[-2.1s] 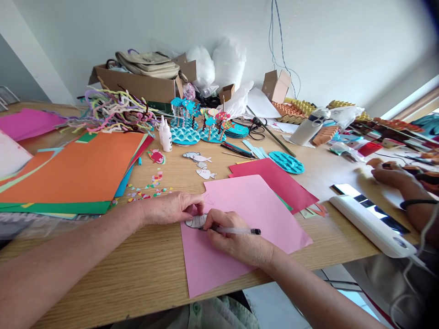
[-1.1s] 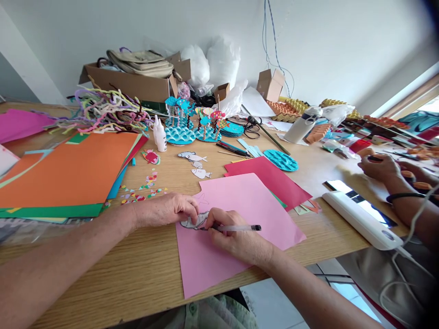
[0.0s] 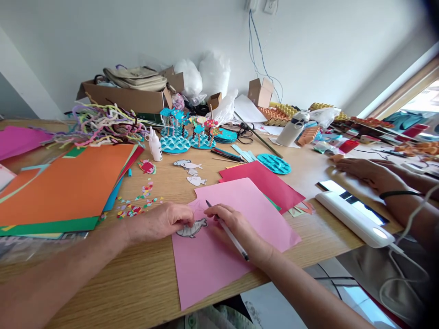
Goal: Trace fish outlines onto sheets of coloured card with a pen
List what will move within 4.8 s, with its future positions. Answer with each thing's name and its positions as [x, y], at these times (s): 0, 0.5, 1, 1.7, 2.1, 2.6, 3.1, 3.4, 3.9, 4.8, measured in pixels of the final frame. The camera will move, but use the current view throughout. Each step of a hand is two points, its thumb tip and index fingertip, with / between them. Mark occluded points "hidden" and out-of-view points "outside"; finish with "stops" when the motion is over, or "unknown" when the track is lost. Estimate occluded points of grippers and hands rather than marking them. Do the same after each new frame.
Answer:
clear pen with black ends: [228, 230] [218, 232] [222, 235] [239, 222] [231, 235] [229, 248] stops
white patterned paper fish template: [191, 228] [191, 229] [194, 221] [188, 170] [181, 171] stops
left hand: [184, 222]/[189, 232] [183, 236]/[192, 226] [180, 222]/[190, 222] [178, 180]/[185, 181] [177, 246]/[177, 258] [183, 255]/[190, 258] [185, 254]/[195, 256] [183, 254]/[196, 256] [179, 254]/[195, 257] [180, 254]/[194, 258]
right hand: [213, 222]/[204, 218] [211, 229]/[200, 220] [215, 226]/[206, 219] [225, 213]/[220, 211] [212, 231]/[210, 231] [211, 243]/[206, 240] [209, 243]/[205, 243] [207, 243]/[203, 243] [206, 243]/[202, 243] [209, 241]/[206, 241]

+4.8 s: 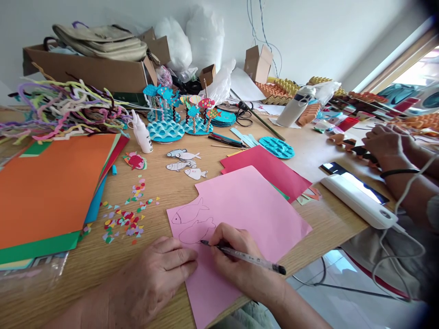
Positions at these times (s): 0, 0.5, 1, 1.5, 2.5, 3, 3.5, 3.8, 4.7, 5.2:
clear pen with black ends: [242, 256] [241, 256] [240, 256] [241, 256] [245, 258] [243, 257] [243, 257] [243, 256] [232, 248] [231, 249]
right hand: [218, 248]/[216, 250] [218, 252]/[214, 252] [217, 252]/[214, 253] [218, 249]/[215, 251] [221, 251]/[218, 253] [220, 251]/[217, 251] [219, 251]/[215, 252] [219, 250]/[216, 252] [212, 240]/[204, 241] [211, 239]/[203, 240]

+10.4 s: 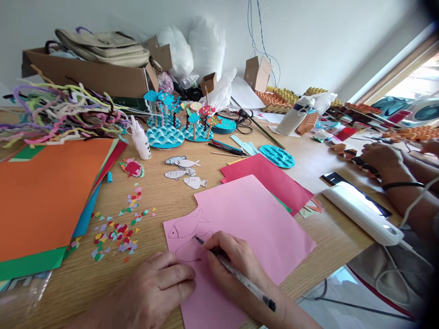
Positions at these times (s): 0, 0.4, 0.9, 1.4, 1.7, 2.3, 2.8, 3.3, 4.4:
clear pen with black ends: [234, 271] [241, 270] [237, 277] [224, 282] [223, 280] [228, 287] [228, 282] [222, 277] [222, 277]
left hand: [184, 297]/[203, 292] [188, 295]/[203, 292] [160, 306]/[188, 297] [159, 292]/[190, 294] [162, 288]/[188, 294] [168, 286]/[189, 289] [168, 287]/[189, 291] stops
right hand: [213, 254]/[205, 257] [216, 252]/[209, 252] [213, 265]/[207, 267] [203, 265]/[195, 268] [203, 264]/[194, 265] [210, 268]/[200, 273] [209, 267]/[203, 273] [205, 265]/[196, 268] [206, 264]/[198, 269]

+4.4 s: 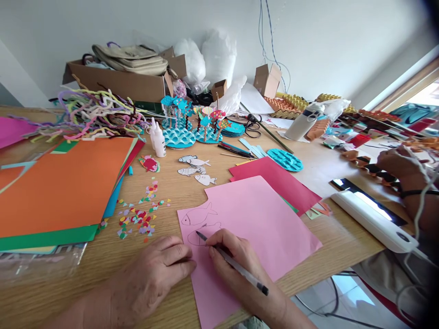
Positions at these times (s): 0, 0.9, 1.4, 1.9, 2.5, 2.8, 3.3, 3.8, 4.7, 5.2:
clear pen with black ends: [230, 260] [241, 265] [230, 261] [241, 266] [243, 259] [239, 249] [237, 250] [231, 242] [236, 245] [238, 249]
right hand: [216, 250]/[209, 253] [223, 258]/[218, 260] [215, 249]/[208, 252] [225, 261]/[218, 261] [225, 254]/[218, 254] [219, 246]/[215, 245] [219, 247]/[212, 246] [214, 240]/[208, 238] [218, 245]/[214, 245] [217, 247]/[214, 248]

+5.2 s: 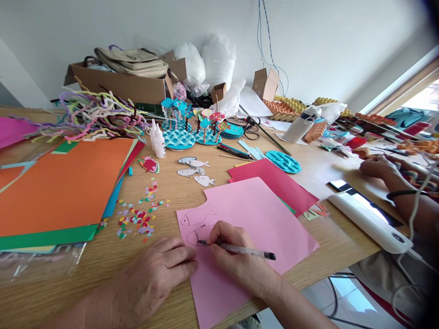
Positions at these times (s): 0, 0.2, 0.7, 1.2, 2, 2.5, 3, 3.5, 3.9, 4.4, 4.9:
clear pen with black ends: [236, 249] [234, 247] [232, 246] [234, 248] [235, 262] [231, 264] stops
right hand: [216, 247]/[213, 248] [216, 243]/[212, 243] [214, 242]/[208, 241] [215, 243]/[212, 244] [213, 252]/[211, 253] [212, 252]/[205, 253] stops

